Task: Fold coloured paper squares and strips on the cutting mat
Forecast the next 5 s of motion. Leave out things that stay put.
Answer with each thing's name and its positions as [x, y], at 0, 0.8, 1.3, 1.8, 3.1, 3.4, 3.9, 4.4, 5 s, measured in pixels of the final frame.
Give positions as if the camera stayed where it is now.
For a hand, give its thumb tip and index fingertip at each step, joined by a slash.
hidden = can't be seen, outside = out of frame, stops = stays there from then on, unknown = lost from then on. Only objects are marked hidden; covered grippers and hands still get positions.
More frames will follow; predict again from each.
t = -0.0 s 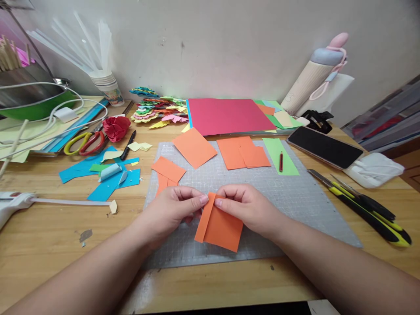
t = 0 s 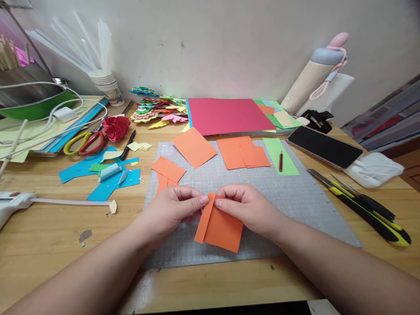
orange paper square: [220, 225] [221, 226] [222, 230] [220, 232] [222, 247] [220, 248] [221, 236] [214, 247] [227, 215]
left hand: [211, 197]/[205, 211] [211, 197]/[205, 212] [212, 202]/[205, 212] [211, 200]/[205, 212] [215, 205]/[200, 224] [215, 207]/[200, 225] [212, 205]/[199, 220] [206, 216]/[204, 224] [191, 204]/[186, 209]
right hand: [213, 201]/[220, 214] [212, 201]/[218, 215] [213, 206]/[221, 219] [213, 209]/[217, 217] [215, 213]/[224, 225] [215, 210]/[223, 223] [218, 202]/[226, 216] [211, 218]/[218, 225] [234, 179]/[245, 191]

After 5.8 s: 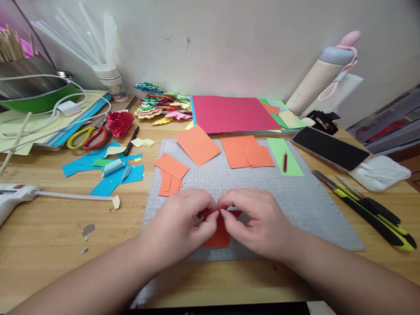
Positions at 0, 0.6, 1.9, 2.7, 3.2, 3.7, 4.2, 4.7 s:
orange paper square: [217, 230] [204, 194] [215, 200] [220, 195] [216, 195] [219, 209] [217, 214] [217, 205]
left hand: [213, 213]/[211, 223] [190, 178]/[187, 186] [208, 189]/[211, 183] [201, 184]/[208, 177] [207, 186]/[211, 175] [213, 200]/[213, 208] [216, 204]/[216, 213] [206, 185]/[198, 195]
right hand: [225, 213]/[222, 219] [245, 180]/[244, 185] [222, 190]/[216, 189] [228, 183]/[223, 159] [226, 187]/[221, 160] [224, 199]/[223, 203] [236, 202]/[230, 211] [232, 183]/[230, 183]

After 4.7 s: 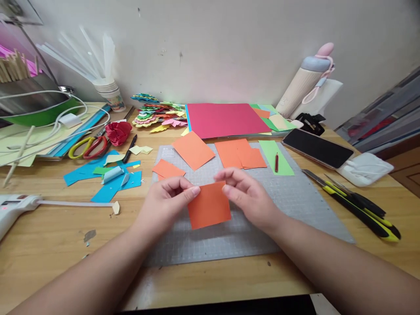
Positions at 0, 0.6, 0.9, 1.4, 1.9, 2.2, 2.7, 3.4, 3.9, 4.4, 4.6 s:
orange paper square: [209, 206] [216, 227] [222, 221] [211, 207] [212, 227] [207, 224] [206, 190] [201, 215] [199, 244] [201, 252] [201, 252]
left hand: [199, 188]/[192, 197] [195, 207]/[194, 213] [190, 201]/[189, 207] [204, 192]/[198, 193] [209, 206]/[207, 207] [206, 200]/[204, 204] [202, 208]/[204, 217] [204, 199]/[202, 196] [211, 213]/[208, 227] [215, 217]/[211, 231] [214, 213]/[211, 228]
right hand: [223, 184]/[221, 185] [217, 200]/[224, 209] [230, 188]/[237, 197] [227, 179]/[220, 196] [215, 206]/[223, 206] [214, 200]/[219, 203] [224, 179]/[223, 193] [211, 201]/[219, 211] [210, 218]/[217, 228] [212, 222]/[221, 236] [212, 217]/[221, 232]

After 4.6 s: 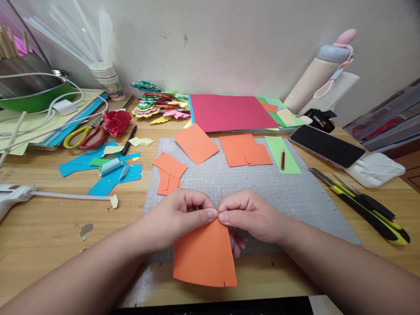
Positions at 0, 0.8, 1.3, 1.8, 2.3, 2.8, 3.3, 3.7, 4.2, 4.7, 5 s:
orange paper square: [205, 251] [211, 210] [214, 213] [198, 194] [203, 171] [219, 201] [219, 201] [218, 199] [248, 146] [251, 148] [251, 148]
narrow orange paper strip: hidden hidden hidden [220, 182] [233, 173] [227, 168] [165, 175] [168, 177] stops
orange rectangular paper sheet: [196, 144] [196, 144] [196, 144] [196, 144] [196, 144] [196, 144] [196, 144] [196, 144] [196, 144] [196, 144] [204, 140]
left hand: [221, 211]/[216, 227] [201, 181]/[191, 196] [201, 181]/[192, 198] [187, 166]/[181, 181] [188, 170]/[180, 193] [203, 178]/[199, 178] [162, 160]/[166, 157] [208, 200]/[207, 178] [194, 176]/[192, 160] [189, 149]/[180, 130] [190, 133]/[187, 129]
right hand: [217, 215]/[227, 232] [228, 186]/[240, 208] [233, 188]/[244, 212] [226, 191]/[231, 209] [237, 174]/[238, 192] [230, 178]/[234, 196] [218, 198]/[224, 179] [213, 218]/[219, 185] [257, 147]/[259, 138] [260, 150]/[264, 141] [241, 159]/[238, 158]

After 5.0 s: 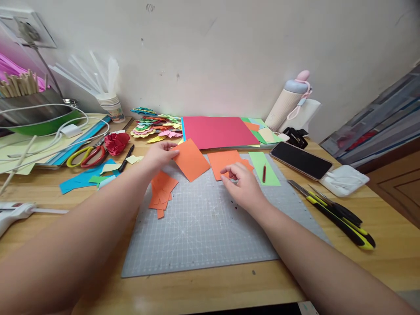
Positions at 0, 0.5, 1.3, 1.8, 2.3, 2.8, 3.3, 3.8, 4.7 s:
orange rectangular paper sheet: [191, 160] [202, 192] [194, 185] [191, 196] [192, 211] [195, 205] stops
left hand: [182, 153]/[179, 149] [190, 193]/[188, 192] [183, 189]/[177, 186] [180, 204]/[190, 188] [190, 223]/[183, 234] [198, 218]/[207, 219] [193, 221]/[212, 222] [192, 221]/[213, 223] [195, 222]/[214, 223]
right hand: [224, 175]/[222, 174] [212, 185]/[212, 188] [210, 187]/[207, 184] [211, 203]/[201, 201] [205, 223]/[210, 233] [205, 204]/[208, 207] [210, 195]/[207, 198] [216, 196]/[204, 199] [222, 197]/[206, 202]

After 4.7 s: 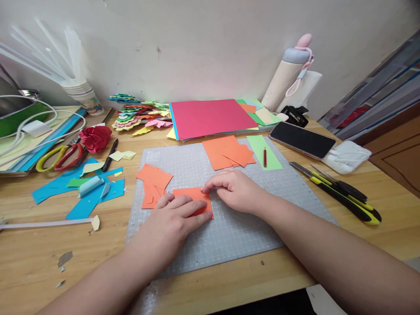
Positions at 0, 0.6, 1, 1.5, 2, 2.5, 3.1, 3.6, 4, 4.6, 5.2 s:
orange rectangular paper sheet: [195, 201] [194, 201] [194, 201] [191, 200] [191, 203] [191, 204] [191, 205] [198, 204] [196, 207] [191, 231] [201, 241]
left hand: [194, 219]/[215, 218] [193, 220]/[214, 217] [199, 224]/[213, 218] [210, 235]/[209, 234] [211, 232]/[207, 232] [193, 236]/[199, 232] [168, 242]/[176, 237] [197, 219]/[193, 215] [194, 219]/[193, 215] [195, 213]/[185, 224] [197, 217]/[193, 233]
right hand: [221, 188]/[204, 195] [225, 193]/[208, 200] [221, 198]/[211, 208] [215, 204]/[218, 213] [211, 212]/[219, 217] [215, 215]/[221, 223] [214, 211]/[220, 219] [211, 194]/[226, 208] [207, 222]/[201, 210] [206, 208]/[206, 213] [206, 218]/[206, 224]

